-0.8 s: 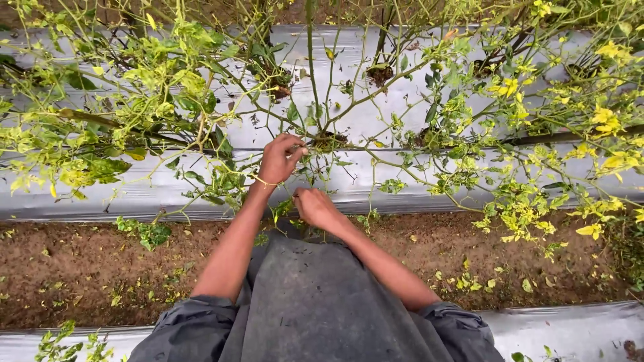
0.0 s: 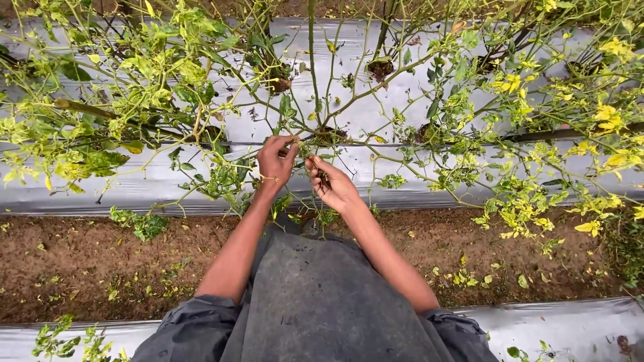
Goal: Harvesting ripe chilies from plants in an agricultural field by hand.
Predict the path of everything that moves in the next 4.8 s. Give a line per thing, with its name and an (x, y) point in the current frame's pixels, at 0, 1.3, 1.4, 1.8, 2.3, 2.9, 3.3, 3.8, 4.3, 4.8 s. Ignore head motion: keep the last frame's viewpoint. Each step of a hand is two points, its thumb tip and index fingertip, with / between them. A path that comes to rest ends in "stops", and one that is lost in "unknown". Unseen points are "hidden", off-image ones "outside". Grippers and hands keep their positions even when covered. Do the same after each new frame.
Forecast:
bunch of small dark chilies: (323, 181) (317, 185) (317, 187) (306, 192) (312, 173) (295, 178) hidden hidden hidden (305, 166)
leafy chili plant branch: hidden hidden hidden hidden hidden hidden hidden (308, 100) (308, 131) (279, 110)
left hand: (293, 146)/(296, 138) (296, 148)/(298, 140) (296, 149)/(298, 140) (298, 147)/(298, 138) (299, 149)/(299, 140) (302, 154)/(303, 143) (310, 157)/(310, 147) (296, 147)/(286, 134) (285, 145)/(289, 137) (276, 134)/(276, 126)
right hand: (315, 159)/(309, 159) (308, 171)/(304, 169) (308, 172)/(305, 168) (298, 175)/(290, 172) (307, 158)/(304, 156) (288, 163)/(282, 155) (275, 93)/(283, 95) (291, 126)/(289, 129) (293, 146)/(297, 148) (301, 155)/(291, 152)

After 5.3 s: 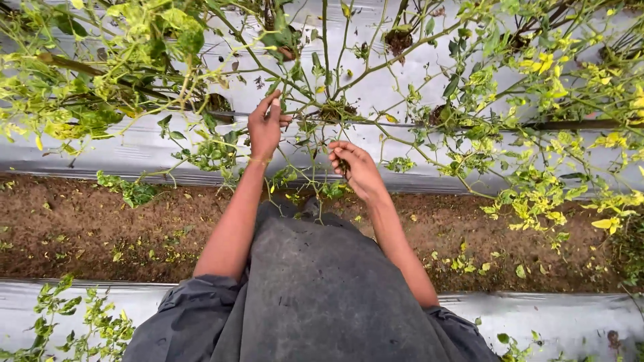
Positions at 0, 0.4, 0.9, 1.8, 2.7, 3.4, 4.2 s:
bunch of small dark chilies: (342, 166) (336, 183) (328, 205) (335, 206) hidden hidden hidden
leafy chili plant branch: (283, 75) (283, 73) (288, 72) (290, 75) (299, 76) hidden hidden
left hand: (274, 102)/(278, 91) (275, 100)/(275, 87) (278, 99)/(277, 86) (281, 104)/(280, 89) (286, 111)/(285, 94) (307, 107)/(303, 81) (474, 152)/(466, 133)
right hand: (339, 150)/(329, 147) (348, 185)/(337, 187) (320, 186)/(311, 191) (333, 193)/(334, 188) (346, 195)/(339, 183) (366, 220)/(357, 214) (523, 193)/(521, 187)

